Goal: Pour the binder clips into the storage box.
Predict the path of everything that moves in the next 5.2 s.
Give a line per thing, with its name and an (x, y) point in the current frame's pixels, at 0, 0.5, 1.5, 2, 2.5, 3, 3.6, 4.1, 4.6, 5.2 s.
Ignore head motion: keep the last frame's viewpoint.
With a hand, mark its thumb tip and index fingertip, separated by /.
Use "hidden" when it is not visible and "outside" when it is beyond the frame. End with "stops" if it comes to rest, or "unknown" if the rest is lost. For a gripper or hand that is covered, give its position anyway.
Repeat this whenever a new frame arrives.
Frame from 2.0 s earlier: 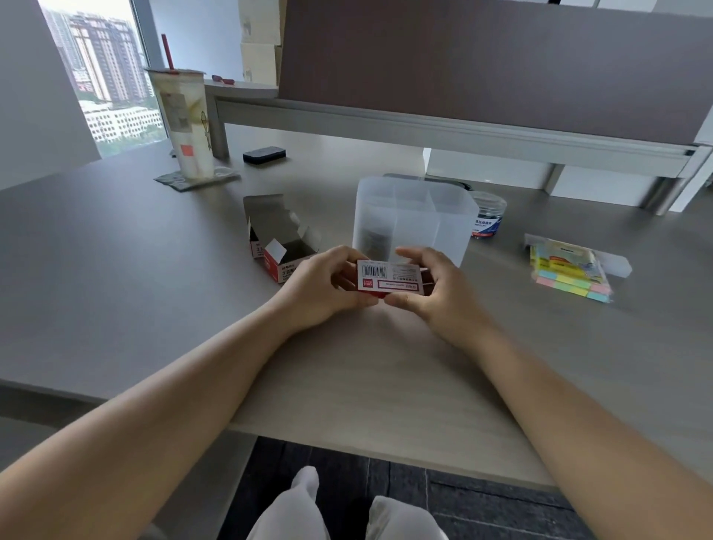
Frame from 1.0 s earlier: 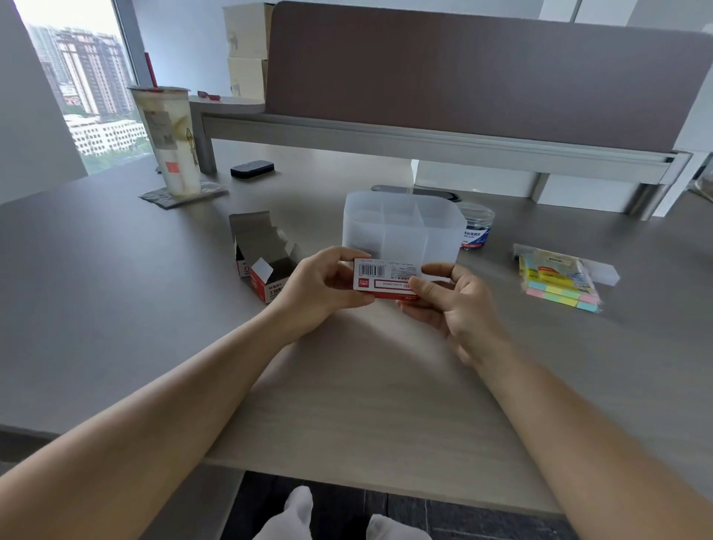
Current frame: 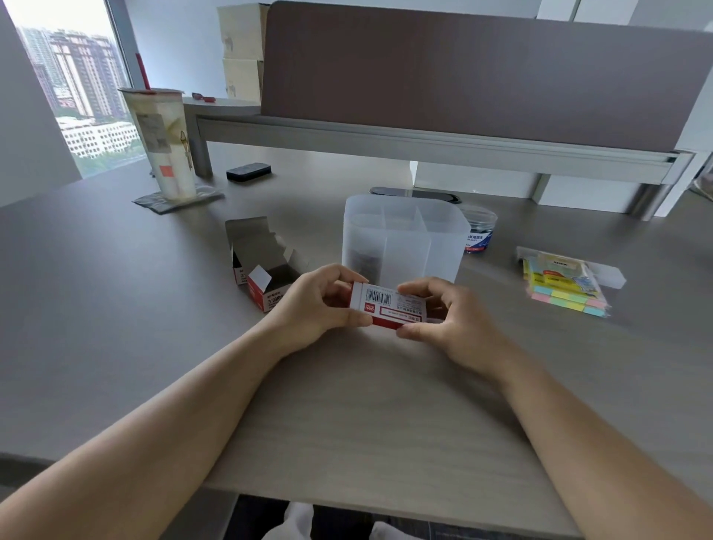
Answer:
red and white staple box sleeve: (394, 307) (420, 313) (426, 318) stops
gray cardboard inner tray: (358, 296) (358, 299) (387, 224) (397, 195) (397, 206) (395, 202) (401, 205) (404, 207) (405, 206) (402, 200)
silver staple strips: hidden (364, 300) (390, 224) (397, 195) (397, 202) (396, 200) (403, 205) (409, 211) (408, 210) (405, 204)
left hand: (371, 318)/(371, 286) (350, 311)/(350, 281) (392, 211)/(373, 212) (407, 195)/(381, 168) (402, 215)/(385, 178) (394, 211)/(392, 177) (399, 220)/(407, 181) (392, 206)/(411, 169) (394, 192)/(414, 166) (387, 191)/(395, 170)
right hand: (389, 330)/(394, 289) (421, 332)/(419, 296) (405, 231)/(402, 211) (406, 204)/(412, 184) (406, 219)/(406, 199) (415, 212)/(410, 200) (405, 224)/(416, 206) (415, 225)/(417, 201) (412, 221)/(414, 194) (410, 220)/(425, 200)

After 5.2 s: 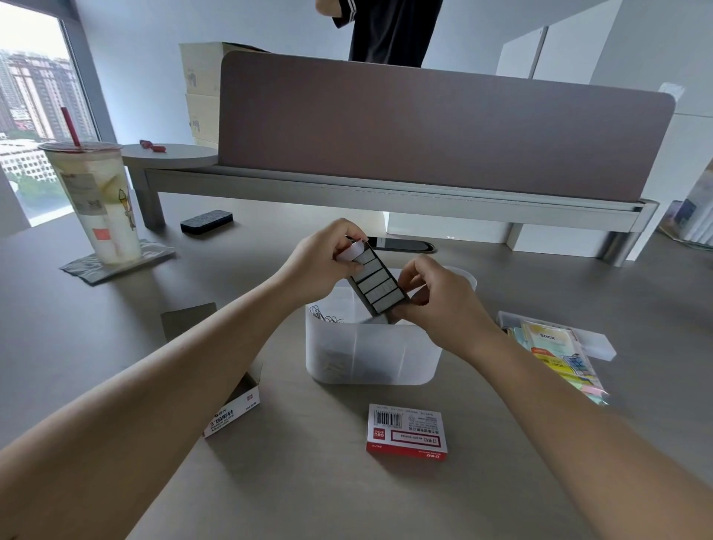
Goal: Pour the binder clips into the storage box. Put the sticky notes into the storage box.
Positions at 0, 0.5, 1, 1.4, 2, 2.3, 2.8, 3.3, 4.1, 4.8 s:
red and white staple box sleeve: (407, 431) (407, 431) (407, 431) (407, 431) (407, 431) (407, 431) (397, 419) (225, 382) (234, 378) (234, 378)
gray cardboard inner tray: (373, 279) (378, 278) (377, 277) (381, 274) (383, 259) (376, 323) (263, 415) (152, 389) (138, 400) (138, 400)
silver staple strips: (377, 284) (380, 282) (378, 282) (372, 298) hidden hidden hidden hidden hidden hidden
small index tab wrapper with yellow header: (551, 343) (551, 343) (551, 343) (551, 343) (551, 343) (551, 343) (551, 343) (551, 343) (551, 343) (519, 365)
left hand: (356, 266)/(365, 242) (359, 265)/(366, 243) (354, 277)/(371, 243) (354, 276)/(374, 236) (359, 275)/(373, 224) (362, 342)/(352, 299) (263, 431)/(221, 414) (147, 408)/(98, 412) (442, 479)/(414, 401) (453, 439)/(425, 378)
right hand: (383, 304)/(399, 286) (386, 299)/(391, 273) (385, 305)/(385, 264) (383, 308)/(386, 264) (423, 271)/(399, 236) (427, 329)/(388, 307) (397, 442)/(392, 398) (216, 434)/(233, 359) (508, 424)/(512, 383) (548, 377)/(529, 358)

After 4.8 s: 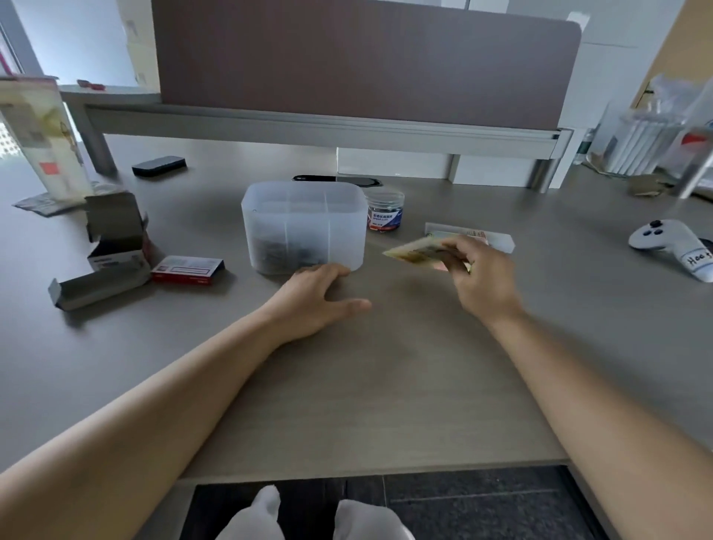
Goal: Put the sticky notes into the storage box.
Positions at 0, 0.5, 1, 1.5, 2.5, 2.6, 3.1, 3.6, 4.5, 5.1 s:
small index tab wrapper with yellow header: (426, 249) (310, 266) (298, 270) (291, 265) (288, 258) (287, 256) (297, 263) (273, 253) (249, 255) (246, 253)
multicolored index tab sheet: hidden hidden hidden hidden hidden hidden (321, 263) (328, 251) (368, 224) (359, 186)
left hand: (367, 300)/(351, 265) (308, 256)/(310, 248) (293, 255)/(290, 254) (287, 251)/(280, 244) (283, 247)/(278, 237) (281, 246)/(278, 233) (293, 258)/(290, 245) (264, 246)/(260, 236) (245, 246)/(238, 239) (245, 245)/(239, 237)
right hand: (442, 250)/(430, 238) (335, 251)/(335, 238) (323, 257)/(320, 256) (328, 255)/(330, 257) (338, 254)/(339, 248) (341, 251)/(329, 249) (320, 258)/(315, 258) (343, 241)/(342, 246) (371, 226)/(373, 197) (368, 180)/(348, 142)

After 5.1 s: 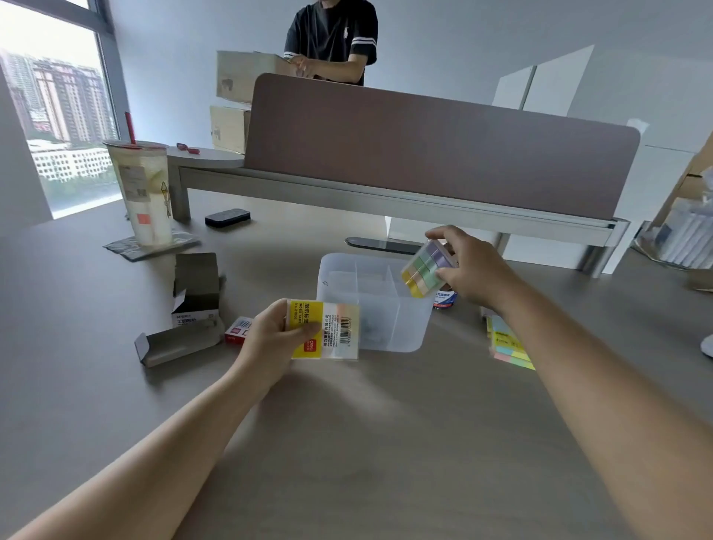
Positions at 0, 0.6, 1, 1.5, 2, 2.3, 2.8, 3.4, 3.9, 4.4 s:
small index tab wrapper with yellow header: (322, 330) (325, 328) (326, 331) (283, 347) (260, 382) (240, 364) (228, 366) stops
multicolored index tab sheet: (428, 268) (421, 270) (411, 290) (410, 305) stops
large sticky note wrapper with yellow header: (508, 338) (508, 338) (508, 338) (508, 338) (508, 338) (508, 338) (508, 338) (510, 347) (433, 344) (393, 367)
left hand: (318, 319)/(316, 311) (320, 319)/(318, 313) (321, 323)/(318, 318) (278, 337)/(264, 299) (296, 399)/(286, 366) (280, 397)/(250, 331) (412, 426)/(405, 361) (416, 420)/(407, 362) (410, 353)/(410, 335) (385, 337)/(391, 332)
right hand: (441, 268)/(424, 230) (434, 268)/(410, 231) (411, 283)/(393, 257) (387, 358)/(384, 325) (368, 397)/(369, 369) (373, 398)/(373, 368) (503, 368)/(518, 334) (531, 350)/(522, 328) (454, 341)/(456, 331) (418, 333)/(415, 330)

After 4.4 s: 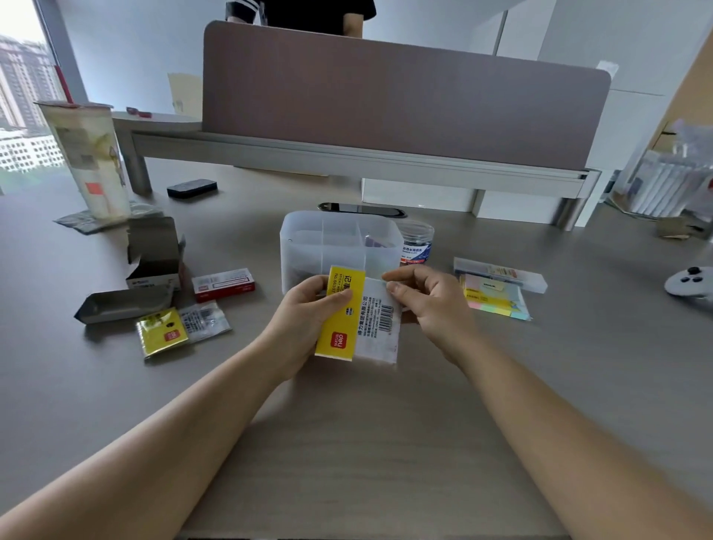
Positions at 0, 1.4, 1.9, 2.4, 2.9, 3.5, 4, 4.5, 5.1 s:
large sticky note wrapper with yellow header: (360, 316) (347, 298) (339, 295) (330, 265) (300, 200) (310, 181) (300, 170) (287, 178) (270, 191)
narrow sticky note pad with white backing: hidden hidden hidden hidden hidden hidden hidden (328, 148) (342, 198)
left hand: (351, 288)/(356, 282) (326, 265)/(333, 269) (318, 263)/(326, 261) (303, 242)/(311, 237) (277, 178)/(285, 173) (287, 161)/(295, 159) (276, 150)/(283, 149) (266, 161)/(269, 159) (249, 173)/(252, 171)
right hand: (384, 281)/(380, 278) (377, 294)/(401, 272) (385, 290)/(398, 260) (379, 255)/(385, 240) (335, 181)/(331, 191) (327, 158)/(332, 166) (320, 145)/(325, 152) (346, 139)/(346, 148) (346, 174)/(353, 180)

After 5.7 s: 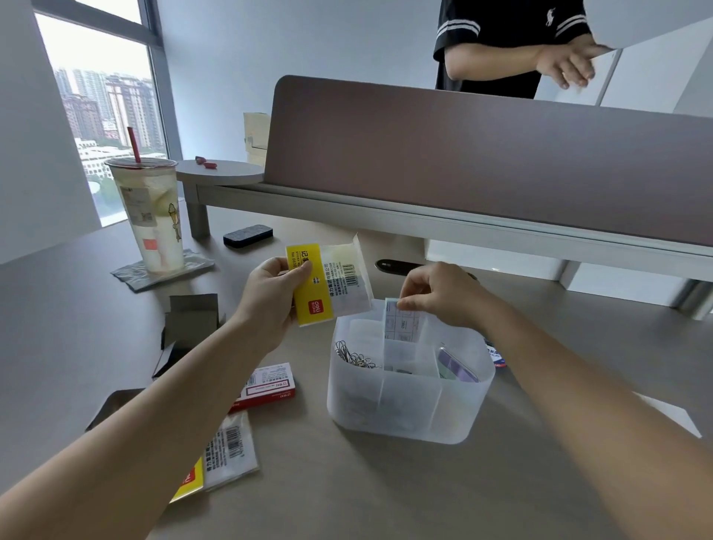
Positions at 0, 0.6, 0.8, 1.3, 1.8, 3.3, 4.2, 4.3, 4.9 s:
large sticky note wrapper with yellow header: (330, 282) (345, 276) (358, 272) (354, 266) (337, 267) (291, 327) outside outside outside
narrow sticky note pad with white backing: hidden hidden hidden (376, 281) (382, 275) (400, 327) stops
pastel sticky note packet: (626, 452) (626, 452) (626, 452) (626, 452) (626, 452) (626, 452) (626, 452) (608, 449) (553, 468)
left hand: (308, 260)/(311, 262) (329, 257)/(326, 257) (343, 255)/(339, 256) (334, 250)/(336, 247) (319, 252)/(322, 250) (274, 291)/(269, 285) (372, 526)/(368, 444) outside/(395, 471) (366, 508)/(348, 416)
right hand: (392, 302)/(400, 303) (403, 260)/(407, 256) (383, 274)/(374, 270) (378, 271)/(379, 273) (400, 266)/(404, 271) (413, 323)/(413, 299) (537, 482)/(547, 421) (570, 470)/(589, 418) (551, 482)/(540, 458)

